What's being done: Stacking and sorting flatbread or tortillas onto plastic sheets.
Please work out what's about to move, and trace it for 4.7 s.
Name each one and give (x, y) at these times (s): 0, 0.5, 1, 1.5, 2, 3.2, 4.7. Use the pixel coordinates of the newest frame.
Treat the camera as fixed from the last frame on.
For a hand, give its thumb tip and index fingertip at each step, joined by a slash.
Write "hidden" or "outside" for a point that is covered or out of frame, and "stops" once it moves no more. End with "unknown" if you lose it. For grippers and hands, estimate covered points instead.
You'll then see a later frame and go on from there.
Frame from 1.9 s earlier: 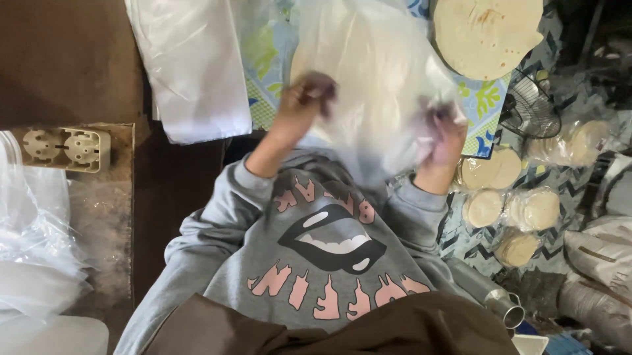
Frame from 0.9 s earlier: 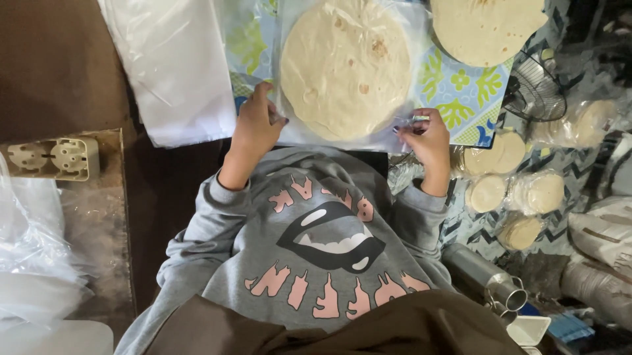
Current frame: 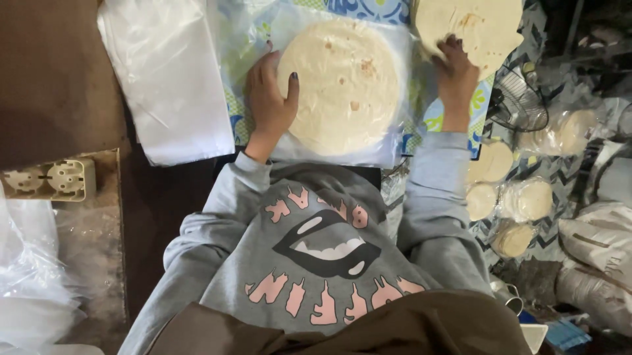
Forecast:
round tortilla: (468, 28) (537, 38) (389, 114) (379, 113) (298, 140) (281, 128) (340, 83)
left hand: (293, 77)/(278, 53) (291, 80)/(286, 65) (348, 134)/(360, 122) (319, 153)/(331, 126) (351, 186)/(383, 159) (317, 89)/(313, 69) (172, 44)/(161, 37)
right hand: (438, 59)/(448, 43) (592, 26)/(591, 23) (420, 115)/(415, 115) (462, 118)/(460, 107) (281, 200)/(274, 194) (313, 176)/(312, 157) (378, 114)/(406, 92)

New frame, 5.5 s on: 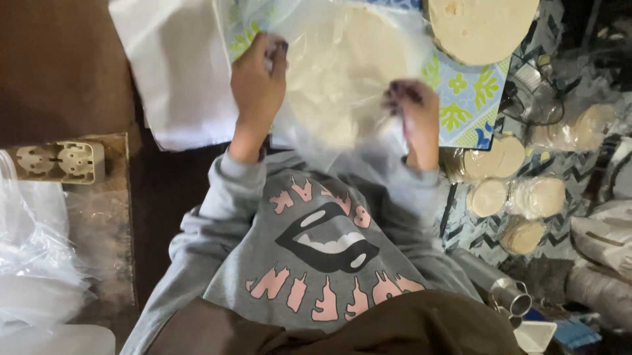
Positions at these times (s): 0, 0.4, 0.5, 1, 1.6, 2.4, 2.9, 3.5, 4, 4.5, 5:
clear plastic sheet: (346, 84) (348, 65) (347, 66) (346, 74) (350, 74) (347, 77) (347, 77) (347, 77) (347, 77) hidden hidden
round tortilla: (483, 14) (483, 14) (483, 14) (483, 14) (483, 14) (483, 14) (491, 12) (611, 51) (369, 78) (350, 73) (340, 69)
left hand: (287, 46)/(284, 44) (290, 28)/(287, 24) (291, 32)/(277, 18) (282, 105)/(268, 75) (289, 56)/(290, 41) (293, 60)/(285, 33) (310, 78)/(311, 52) (293, 61)/(278, 25) (328, 92)/(320, 64) (302, 90)/(291, 67) (207, 59)/(167, 47)
right hand: (396, 90)/(391, 84) (415, 58)/(414, 55) (415, 58)/(416, 56) (407, 119)/(424, 100) (416, 59)/(422, 59) (417, 61)/(430, 47) outside (625, 40)/outside (442, 65)/(444, 58) (401, 86)/(412, 82) (400, 83)/(418, 69)

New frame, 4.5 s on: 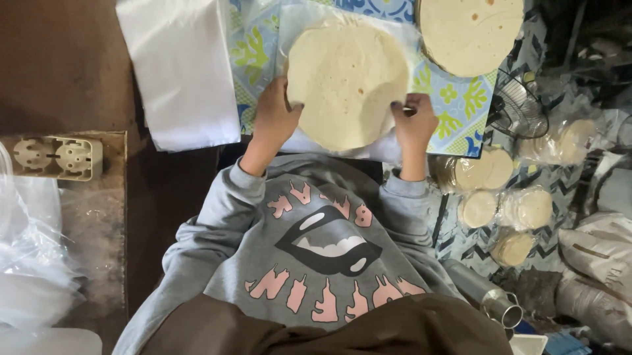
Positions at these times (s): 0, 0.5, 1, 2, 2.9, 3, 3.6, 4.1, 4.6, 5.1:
clear plastic sheet: hidden hidden hidden (179, 77) (259, 52) (273, 48) (354, 65) (351, 98) (350, 81) (346, 90)
clear plastic sheet: hidden hidden hidden hidden hidden hidden hidden hidden (139, 68) (128, 38)
left hand: (300, 102)/(291, 80) (207, 70)/(168, 57) (151, 80)/(152, 67) (191, 97)/(177, 103) (234, 96)/(225, 73) (230, 95)/(223, 71) (304, 116)/(296, 90) (330, 156)/(326, 143) (75, 100)/(51, 85) (259, 89)/(243, 68)
right hand: (397, 101)/(408, 98) (396, 98)/(414, 86) (194, 107)/(187, 88) (205, 76)/(197, 73) (287, 54)/(293, 62) (306, 47)/(317, 63) (383, 94)/(386, 110) (351, 151)/(356, 152) (422, 92)/(416, 106) (413, 109)/(411, 105)

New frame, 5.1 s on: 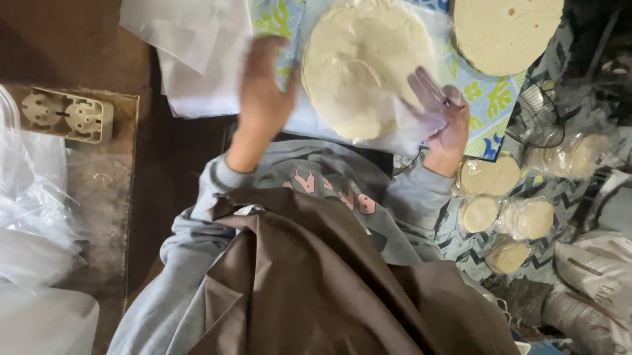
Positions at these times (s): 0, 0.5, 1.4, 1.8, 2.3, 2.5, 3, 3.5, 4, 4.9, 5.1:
clear plastic sheet: (380, 79) (380, 74) (376, 64) (379, 68) stops
brown-speckled cracked tortilla: (508, 20) (508, 20) (508, 20) (508, 20) (508, 20) (508, 20) (523, 24) (520, 23) (515, 26) (496, 157) (491, 192)
left hand: (294, 69)/(280, 45) (334, 79)/(322, 69) (315, 62)/(296, 33) (317, 74)/(309, 42) (325, 61)/(313, 29) (317, 55)/(309, 29) (314, 58)/(309, 33) (314, 57)/(310, 34) (312, 58)/(308, 35) (319, 65)/(322, 50) (387, 169)/(395, 94)
right hand: (449, 104)/(447, 100) (451, 102)/(451, 89) (428, 100)/(426, 107) (439, 114)/(452, 111) (460, 43)/(477, 39) outside outside outside (473, 4)/(477, 4) unknown

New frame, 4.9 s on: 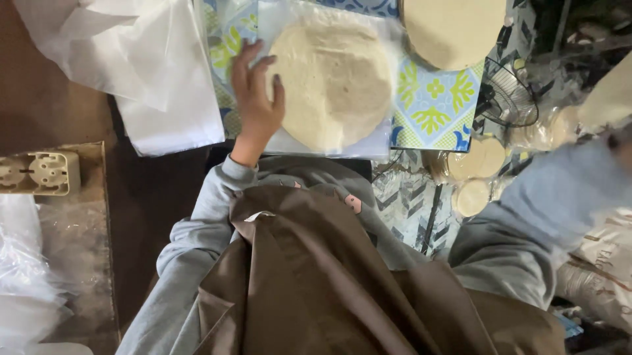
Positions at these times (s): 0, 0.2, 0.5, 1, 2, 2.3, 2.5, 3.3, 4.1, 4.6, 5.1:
clear plastic sheet: (109, 41) (109, 41) (109, 41) (109, 41) (175, 66) (271, 74) (340, 96) (346, 85) (348, 73) (339, 89) (336, 87)
brown-speckled cracked tortilla: (458, 140) (458, 174) (380, 138) (337, 90) stops
left hand: (274, 76)/(273, 61) (353, 167)/(347, 93) (331, 149)/(324, 114) (291, 106)/(277, 82) (146, 53)/(142, 55) (241, 98)/(243, 87) (280, 96)/(283, 101) (347, 121)/(329, 96) (292, 86)/(272, 79) (287, 113)/(280, 102) (285, 103)/(284, 91)

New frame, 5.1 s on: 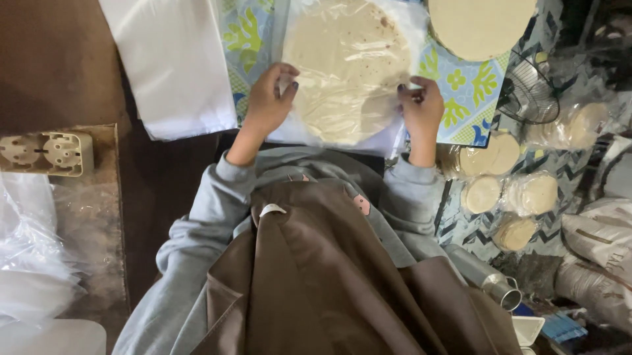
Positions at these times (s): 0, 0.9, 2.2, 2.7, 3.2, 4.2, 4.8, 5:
plain pale tortilla: (482, 14) (482, 14) (482, 14) (482, 14) (482, 14) (482, 14) (501, 17) (498, 18)
left hand: (295, 87)/(295, 74) (305, 65)/(288, 50) (296, 23)/(278, 3) (282, 24)/outside (286, 96)/(265, 68) (307, 49)/(287, 17) (296, 49)/(293, 24) (293, 46)/(285, 19)
right hand: (401, 90)/(412, 81) (409, 79)/(413, 82) (414, 72)/(418, 79) (422, 73)/(421, 82) (396, 138)/(408, 120) (415, 56)/(423, 45) (461, 29)/(458, 28) (461, 28)/(461, 33)

